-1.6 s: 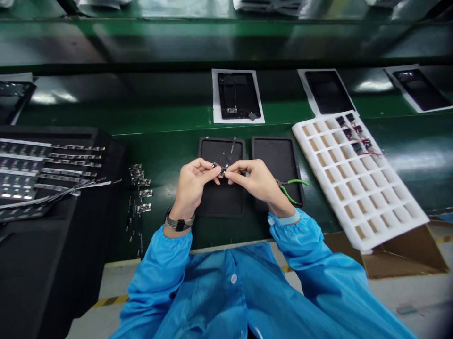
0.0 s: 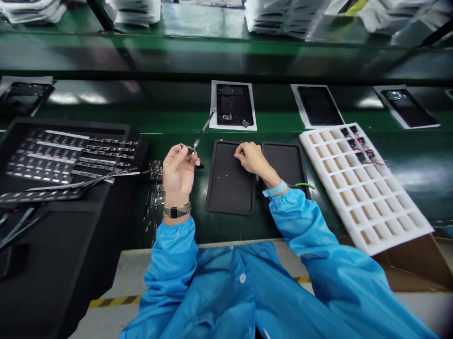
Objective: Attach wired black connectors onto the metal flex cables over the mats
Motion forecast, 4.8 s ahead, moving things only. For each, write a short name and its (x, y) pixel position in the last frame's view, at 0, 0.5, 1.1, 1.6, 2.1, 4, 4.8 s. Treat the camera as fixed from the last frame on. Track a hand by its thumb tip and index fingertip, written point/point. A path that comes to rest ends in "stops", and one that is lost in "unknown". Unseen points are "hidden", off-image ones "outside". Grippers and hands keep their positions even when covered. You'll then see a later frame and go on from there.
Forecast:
flex cable with small metal circuit board: (192, 150) (190, 153) (195, 160) (207, 163) (235, 182) (293, 110) (292, 111)
left hand: (189, 146)/(184, 150) (189, 152)/(186, 152) (194, 153)/(190, 153) (212, 160)/(206, 152) (237, 181)/(235, 179) (315, 98)/(316, 95) (267, 97)/(264, 97)
right hand: (237, 154)/(237, 157) (242, 157)/(240, 156) (246, 159)/(247, 161) (249, 166)/(250, 169) (238, 184)/(240, 186) (385, 189)/(371, 187) (375, 170)/(367, 167)

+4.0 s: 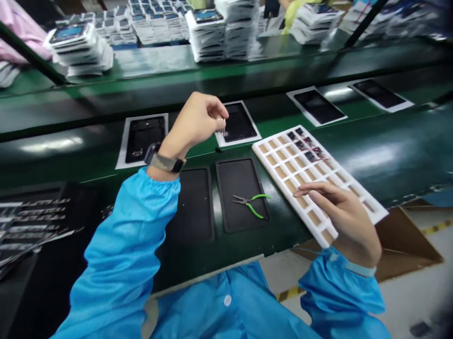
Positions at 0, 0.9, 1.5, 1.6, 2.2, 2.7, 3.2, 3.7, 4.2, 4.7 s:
small black module with red wires: (310, 156) (310, 156) (313, 156) (314, 157) (275, 186) (240, 176) (237, 177) (240, 174) stops
left hand: (226, 122)/(226, 119) (203, 122)/(201, 121) (150, 160)/(149, 159) (150, 163)/(149, 161) (183, 179)/(184, 179) (130, 220)/(134, 216) (141, 225)/(145, 222) (130, 229)/(134, 225) (110, 241)/(116, 237) (104, 246)/(103, 234)
right hand: (306, 191)/(299, 190) (322, 163)/(317, 162) (322, 154)/(321, 155) (323, 155)/(323, 156) (276, 176)/(279, 175) (245, 159)/(245, 157) (232, 181)/(235, 174) (239, 168)/(241, 168) (240, 178)/(240, 170) (251, 178)/(250, 176)

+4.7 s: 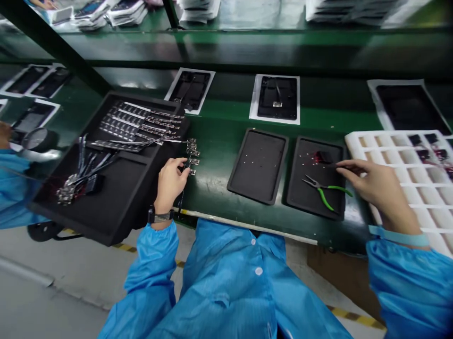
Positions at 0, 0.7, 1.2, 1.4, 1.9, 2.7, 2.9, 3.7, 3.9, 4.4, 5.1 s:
flex cable with small metal circuit board: (193, 162) (191, 164) (183, 142) (224, 141) (259, 155) (264, 162) (264, 163) (257, 154) (264, 162) (265, 165) (265, 167)
left hand: (188, 169)/(188, 161) (191, 169)/(194, 166) (188, 142)/(182, 132) (224, 143)/(217, 139) (259, 158)/(259, 157) (261, 167)/(265, 169) (262, 166)/(265, 169) (256, 154)/(253, 153) (262, 161)/(260, 161) (264, 165)/(261, 164) (266, 166)/(261, 165)
right hand: (338, 171)/(335, 168) (301, 181)/(297, 186) (267, 175)/(267, 177) (264, 173)/(264, 175) (268, 162)/(268, 167) (265, 167)/(263, 170) (266, 169)/(262, 171) (277, 164)/(276, 169) (267, 169)/(265, 173) stops

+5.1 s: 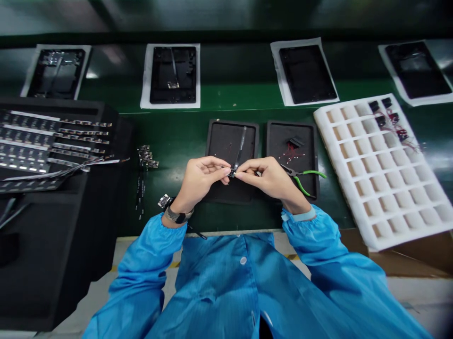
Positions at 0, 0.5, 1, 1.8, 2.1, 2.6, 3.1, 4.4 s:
flex cable with small metal circuit board: (234, 169) (236, 172) (184, 144) (185, 142) (188, 152) (226, 178) (226, 182) (226, 183)
left hand: (234, 171)/(231, 168) (236, 173)/(232, 171) (175, 147)/(170, 136) (163, 145)/(159, 143) (182, 151)/(176, 142) (223, 180)/(222, 174) (224, 183)/(223, 181) (225, 185)/(223, 182)
right hand: (236, 174)/(236, 179) (235, 180)/(237, 181) (229, 168)/(229, 166) (227, 160)/(227, 158) (234, 163)/(234, 164) (225, 185)/(230, 186) (224, 187)/(228, 189) (224, 188)/(227, 189)

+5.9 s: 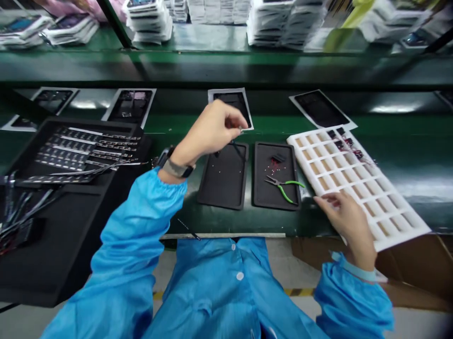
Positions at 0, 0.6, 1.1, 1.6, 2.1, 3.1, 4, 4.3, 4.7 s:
flex cable with small metal circuit board: (239, 132) (220, 121) (211, 115) stops
flex cable with small metal circuit board: (182, 224) (182, 224) (182, 224) (182, 224) (168, 202) (178, 152) (224, 165) (226, 166) (225, 169)
white foam compartment tray: (352, 184) (356, 201) (334, 189) stops
left hand: (239, 134)/(246, 131) (240, 106)/(233, 111) (215, 117)/(214, 115) (160, 202)/(159, 199) (158, 202)/(157, 196) (179, 154)/(173, 151) (221, 160)/(220, 162) (222, 163)/(221, 165) (223, 164)/(221, 167)
right hand: (318, 196)/(324, 199) (313, 201)/(313, 203) (323, 193)/(317, 186) (274, 167)/(277, 158) (282, 156)/(286, 156) (213, 166)/(221, 169) (221, 167)/(222, 171) (221, 168)/(223, 173) (222, 169)/(224, 174)

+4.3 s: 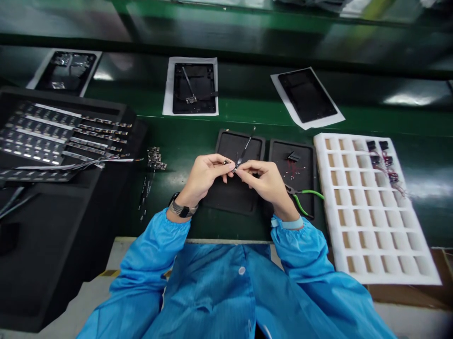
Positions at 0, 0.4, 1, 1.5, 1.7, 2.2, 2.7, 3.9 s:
flex cable with small metal circuit board: (237, 166) (236, 169) (239, 169) (239, 172) (238, 168) (197, 144) (188, 142) (231, 177)
left hand: (238, 166)/(235, 167) (239, 168)/(234, 169) (242, 168)/(235, 170) (242, 171)/(236, 172) (239, 167)/(234, 168) (200, 145)/(194, 145) (194, 142)/(191, 142) (231, 176)/(232, 172)
right hand: (235, 172)/(236, 176) (236, 173)/(236, 177) (237, 173)/(237, 177) (236, 176)/(239, 178) (242, 170)/(242, 169) (235, 171)/(232, 169) (235, 162)/(236, 165) (235, 182)/(236, 184)

